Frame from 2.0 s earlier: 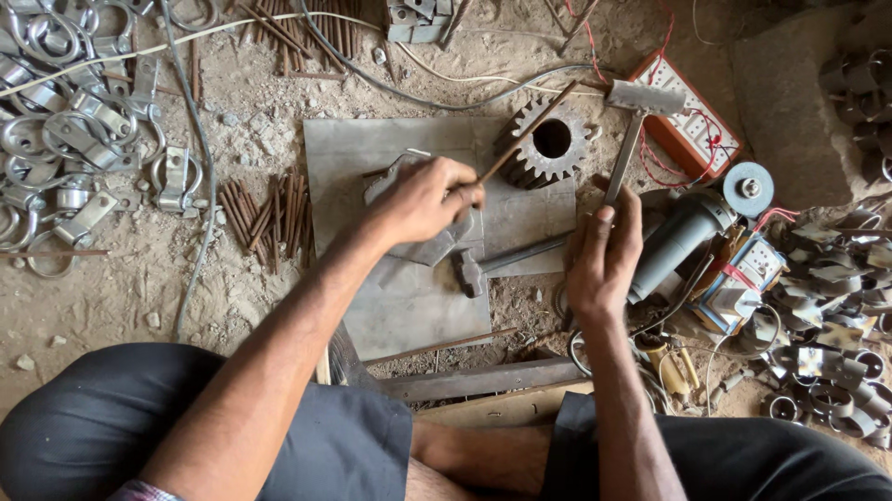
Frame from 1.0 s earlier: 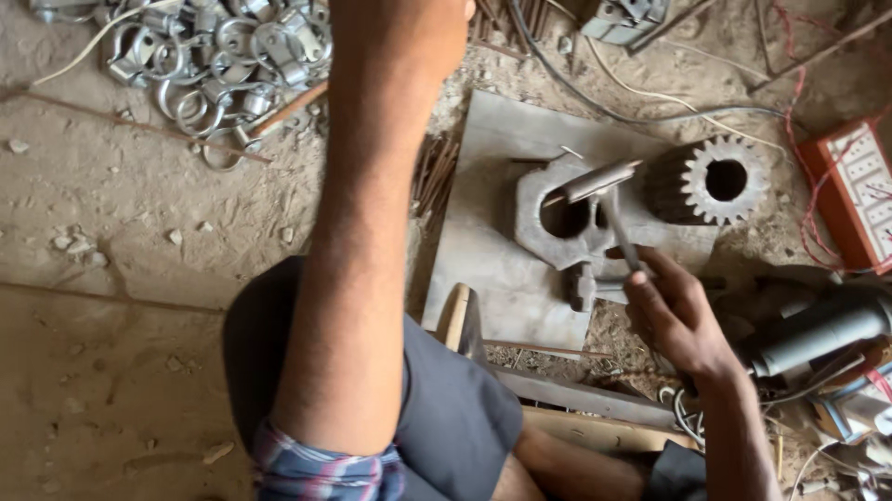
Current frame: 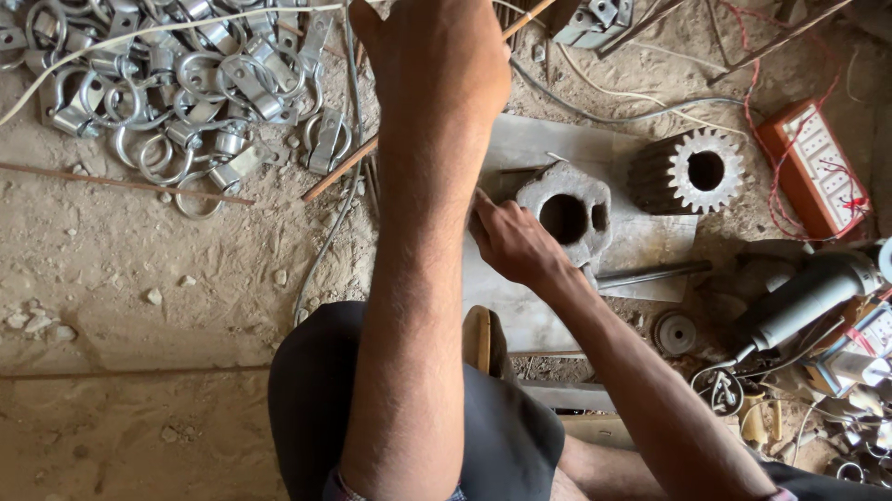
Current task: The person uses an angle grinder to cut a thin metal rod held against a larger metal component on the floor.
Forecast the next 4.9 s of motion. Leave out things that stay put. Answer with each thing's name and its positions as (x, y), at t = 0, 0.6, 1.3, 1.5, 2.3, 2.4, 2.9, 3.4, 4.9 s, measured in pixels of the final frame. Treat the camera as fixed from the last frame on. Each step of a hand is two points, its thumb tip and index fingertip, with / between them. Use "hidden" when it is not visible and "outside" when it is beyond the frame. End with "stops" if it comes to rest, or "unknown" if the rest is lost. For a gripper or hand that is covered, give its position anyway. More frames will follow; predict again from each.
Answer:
thin rusty metal rod: (368, 147) (637, 127) (618, 198) (625, 193) (614, 204) (615, 206) (670, 204) (610, 216) (610, 216)
small hammer with thin dark handle: (556, 254) (675, 294) (656, 303) (616, 308) (571, 343) (571, 345) (569, 345) (578, 368) (578, 368)
angle grinder: (815, 292) (815, 292) (815, 292) (815, 292) (815, 292) (815, 292) (815, 292) (821, 297) (703, 249)
left hand: (467, 9)/outside (638, 153)/(623, 152) (635, 214)/(625, 211) (641, 210)/(633, 206) (643, 214)/(635, 206) (644, 217)/(635, 207) (726, 212)/(710, 204) (678, 282)/(686, 281) (721, 378)/(707, 295)
right hand: (471, 220)/(471, 189) (677, 313)/(666, 291) (677, 317)/(676, 306) (641, 327)/(641, 324) (597, 365)/(602, 367) (595, 366)/(602, 367) (590, 366)/(600, 353) (806, 320)/(828, 300) (709, 298)/(752, 247)

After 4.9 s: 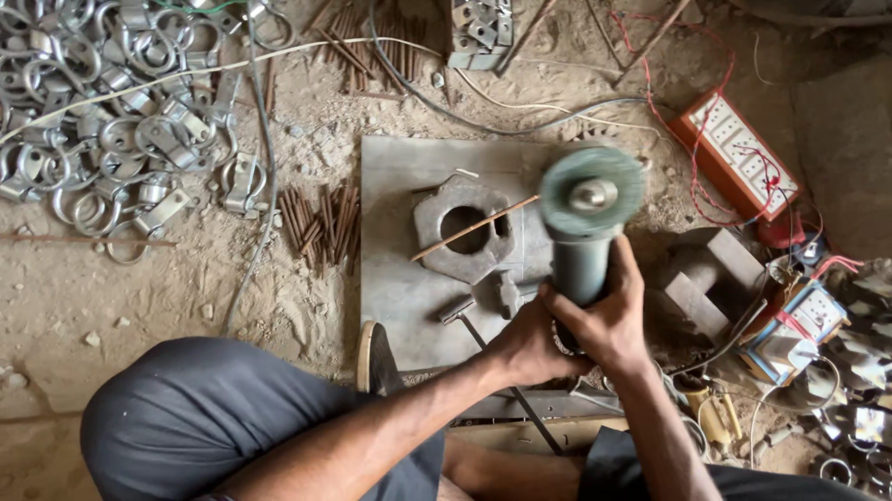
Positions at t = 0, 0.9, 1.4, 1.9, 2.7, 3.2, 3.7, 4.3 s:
thin rusty metal rod: (482, 224) (482, 224) (482, 224) (482, 224) (482, 224) (505, 213) (484, 216) (481, 216)
angle grinder: (584, 244) (589, 274) (571, 261) (579, 260) (597, 250) (655, 232) (589, 223) (570, 214)
left hand: (589, 369)/(578, 287) (568, 375)/(583, 322) (572, 363)/(581, 327) (568, 367)/(571, 339) (560, 369)/(558, 304) (439, 232)/(441, 231) (439, 223)/(442, 224) (444, 223)/(444, 222)
right hand: (544, 289)/(581, 234) (631, 297)/(575, 253) (597, 274)/(571, 246) (616, 278)/(573, 258) (560, 283)/(591, 250) (613, 253)/(673, 217) (582, 266)/(621, 238) (566, 256)/(604, 231)

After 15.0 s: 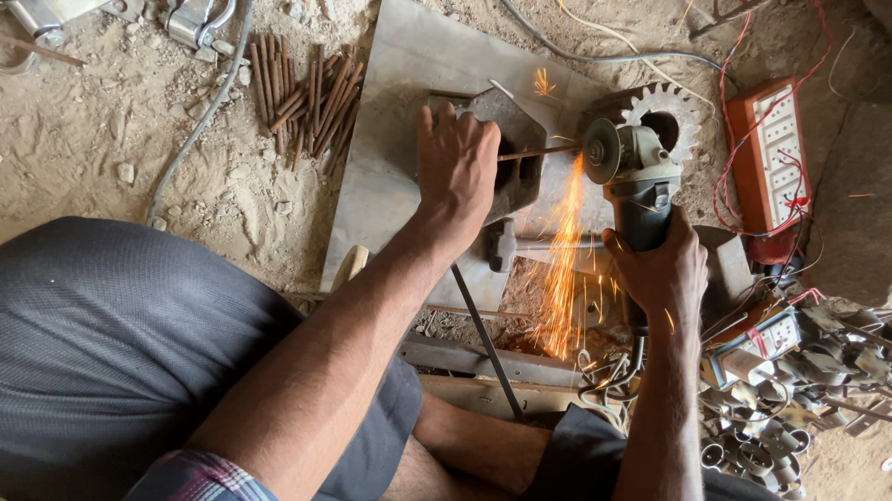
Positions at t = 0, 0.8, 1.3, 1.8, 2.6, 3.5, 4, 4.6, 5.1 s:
left hand: (479, 153)/(481, 139) (482, 143)/(482, 142) (476, 151)/(479, 144) (478, 151)/(481, 145) (477, 140)/(477, 140) (480, 134)/(481, 134) (480, 154)/(475, 133) stops

